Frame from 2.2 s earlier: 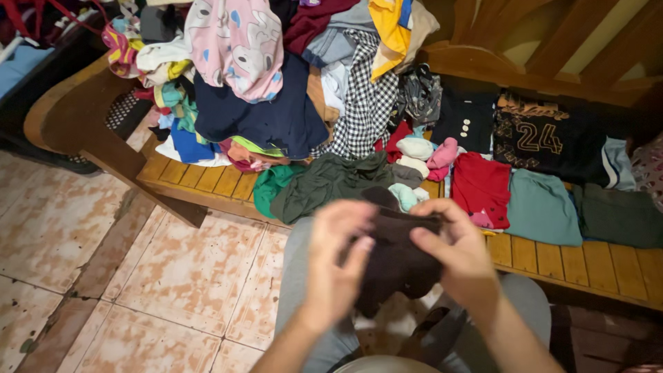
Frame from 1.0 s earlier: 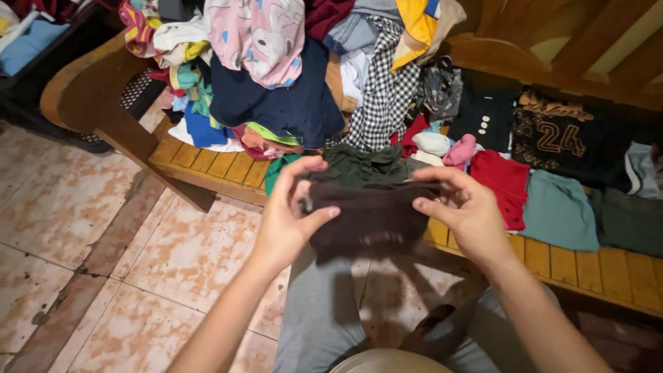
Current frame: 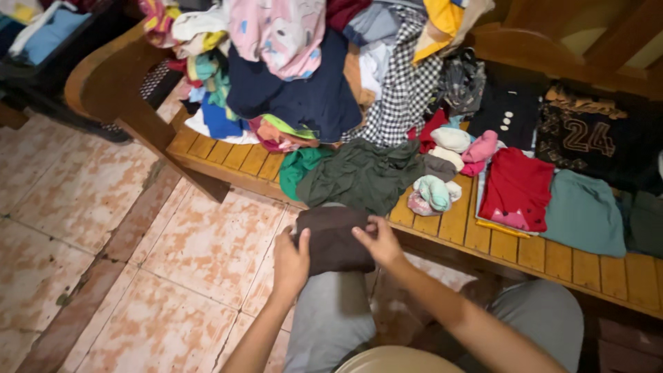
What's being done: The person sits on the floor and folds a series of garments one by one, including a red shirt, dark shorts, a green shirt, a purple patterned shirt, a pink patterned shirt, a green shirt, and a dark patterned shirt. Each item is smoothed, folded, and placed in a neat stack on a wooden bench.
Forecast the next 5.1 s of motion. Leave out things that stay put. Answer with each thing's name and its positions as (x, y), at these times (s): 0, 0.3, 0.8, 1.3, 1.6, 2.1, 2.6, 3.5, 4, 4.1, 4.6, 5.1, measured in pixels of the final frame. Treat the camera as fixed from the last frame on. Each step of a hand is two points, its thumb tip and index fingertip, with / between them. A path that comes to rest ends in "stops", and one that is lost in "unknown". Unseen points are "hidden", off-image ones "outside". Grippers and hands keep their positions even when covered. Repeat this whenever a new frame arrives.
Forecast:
dark brown shorts: (334, 240) (346, 231) (621, 249) outside outside outside outside outside stops
dark olive green shorts: (360, 176) (360, 176) (360, 176) (360, 176) (360, 176) (360, 176) (360, 176) (365, 178) (399, 156) (391, 168) (344, 279) (445, 273)
left hand: (303, 229)/(288, 226) (312, 220)/(298, 215) (573, 245)/(570, 217) outside (630, 234)/(659, 225) (638, 235)/outside (644, 238)/outside (406, 161)/(401, 156) (389, 109)/(383, 111) (370, 134)/(359, 115) (277, 245)/(275, 235) (372, 237)/(354, 235)
right hand: (353, 227)/(366, 214) (377, 224)/(368, 219) (637, 263)/outside outside outside outside outside (452, 247)/(445, 224) (411, 230)/(419, 193) (420, 232)/(415, 202) (411, 296)/(393, 258) (584, 224)/(596, 232)

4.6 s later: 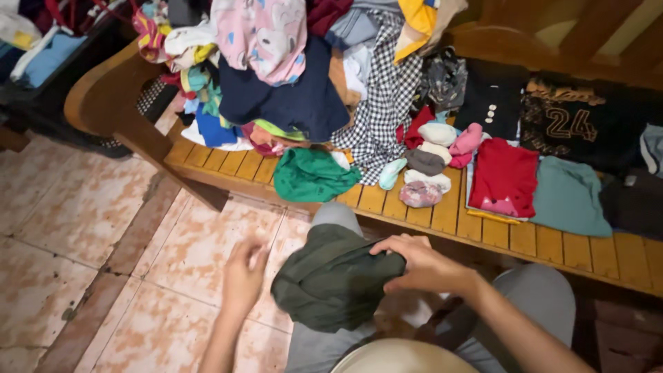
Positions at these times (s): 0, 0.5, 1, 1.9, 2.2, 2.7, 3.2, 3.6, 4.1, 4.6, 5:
dark olive green shorts: (334, 278) (423, 262) (391, 214) (418, 210) (423, 249) (339, 222) (337, 245) (329, 239) (496, 217) outside (662, 213)
left hand: (266, 249)/(263, 239) (348, 230)/(334, 231) (335, 213)/(311, 202) (435, 256)/(424, 203) (396, 242)/(381, 198) (289, 280)/(310, 262) (309, 260)/(295, 245) (304, 228)/(293, 231) (471, 210)/(463, 174) (654, 206)/outside (612, 217)/(638, 197)
right hand: (392, 286)/(374, 251) (528, 202)/(539, 207) (504, 204)/(523, 193) (433, 221)/(449, 194) (475, 205)/(468, 179) (404, 266)/(395, 260) (378, 243)/(383, 227) (358, 248)/(364, 245) (532, 236)/(554, 223) outside outside

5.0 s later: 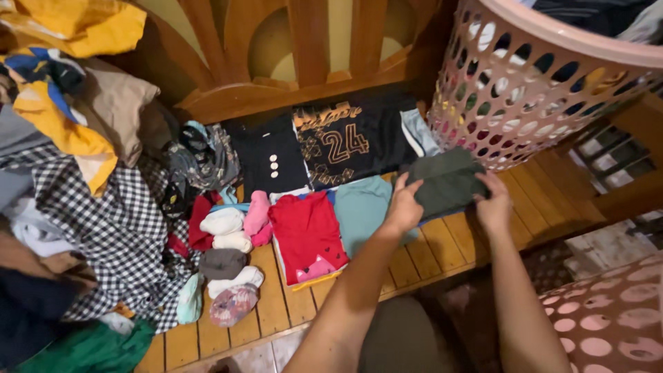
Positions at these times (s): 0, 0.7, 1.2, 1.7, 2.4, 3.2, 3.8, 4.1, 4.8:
dark olive green shorts: (445, 182) (444, 186) (436, 197) stops
left hand: (416, 206)/(423, 179) (365, 226)/(370, 209) (94, 204)/(79, 185) outside unknown
right hand: (472, 196)/(477, 174) (401, 180)/(438, 161) (317, 226)/(326, 200) (269, 266)/(264, 255) outside/(183, 351) outside (186, 352)/(168, 363) outside (204, 357)/(201, 355)

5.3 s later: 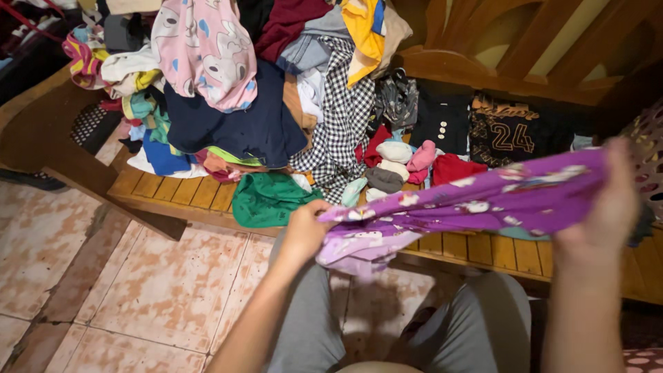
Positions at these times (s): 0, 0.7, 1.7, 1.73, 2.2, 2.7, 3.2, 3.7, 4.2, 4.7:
purple patterned shirt: (445, 209) (402, 227) (402, 196) (400, 198) (386, 228) (426, 266) (414, 202) (411, 193) (366, 199) (371, 209)
left hand: (334, 215)/(335, 210) (357, 176)/(371, 176) (373, 182)/(390, 183) (375, 178)/(394, 180) (377, 186)/(410, 189) (459, 297)/(479, 274) (298, 170)/(327, 167) (253, 156)/(311, 161) (234, 162)/(302, 160) (204, 164)/(223, 163)
right hand: (619, 146)/(600, 159) (448, 164)/(442, 163) (477, 129)/(476, 114) (476, 141)/(477, 126) (377, 221)/(372, 218) (408, 219)/(396, 213) (549, 159)/(542, 151) (604, 132)/(582, 114) (498, 178)/(471, 158) (535, 163)/(534, 150)

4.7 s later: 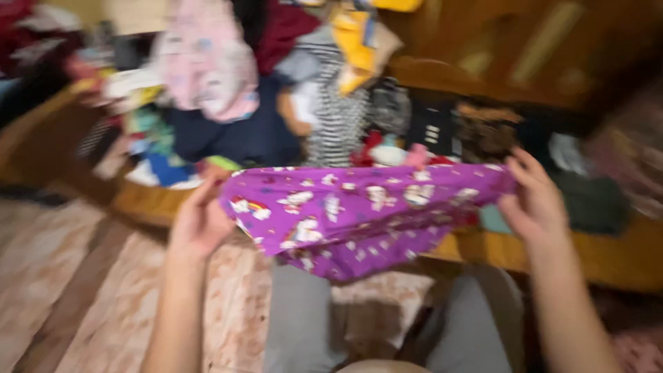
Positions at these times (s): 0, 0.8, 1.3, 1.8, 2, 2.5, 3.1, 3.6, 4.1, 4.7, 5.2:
purple patterned shirt: (363, 214) (451, 178) (423, 160) (395, 307) (387, 328) (384, 324) (392, 317) (417, 210) (410, 274) (390, 280) (388, 264)
left hand: (203, 181)/(220, 179) (326, 125)/(320, 107) (271, 53)/(273, 40) (259, 328)/(259, 323) (271, 347)/(276, 348) (310, 218)/(303, 215) (312, 226)/(315, 225) (265, 63)/(271, 68) (224, 324)/(230, 325) (270, 242)/(290, 246) (268, 261)/(266, 245)
right hand: (509, 162)/(508, 151) outside outside outside outside (458, 248)/(456, 253) (503, 260)/(496, 243) (612, 173)/(625, 158) (589, 355)/(591, 344) (526, 311)/(515, 293) (526, 305)/(538, 272)

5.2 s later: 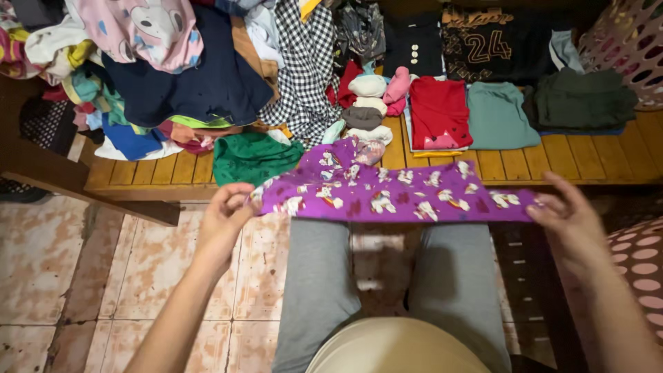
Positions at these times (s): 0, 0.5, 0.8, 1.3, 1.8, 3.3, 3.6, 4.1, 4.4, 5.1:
purple patterned shirt: (383, 192) (393, 226) (391, 226) (385, 224) (388, 234) (392, 238) (398, 239) (396, 236) (388, 239) (402, 245)
left hand: (254, 208)/(249, 192) (273, 227)/(274, 217) (307, 189)/(305, 188) (280, 200)/(284, 201) (302, 159)/(306, 164) (278, 200)/(275, 200) (322, 244)/(315, 238) (304, 234)/(311, 221) (301, 227)/(297, 211) (305, 219)/(295, 224)
right hand: (532, 212)/(545, 176) (516, 207)/(521, 193) (352, 212)/(355, 214) (416, 192)/(406, 186) (463, 182)/(465, 190) (499, 200)/(509, 198) (381, 282)/(378, 258) (365, 233)/(360, 209) (442, 212)/(444, 197) (525, 223)/(523, 221)

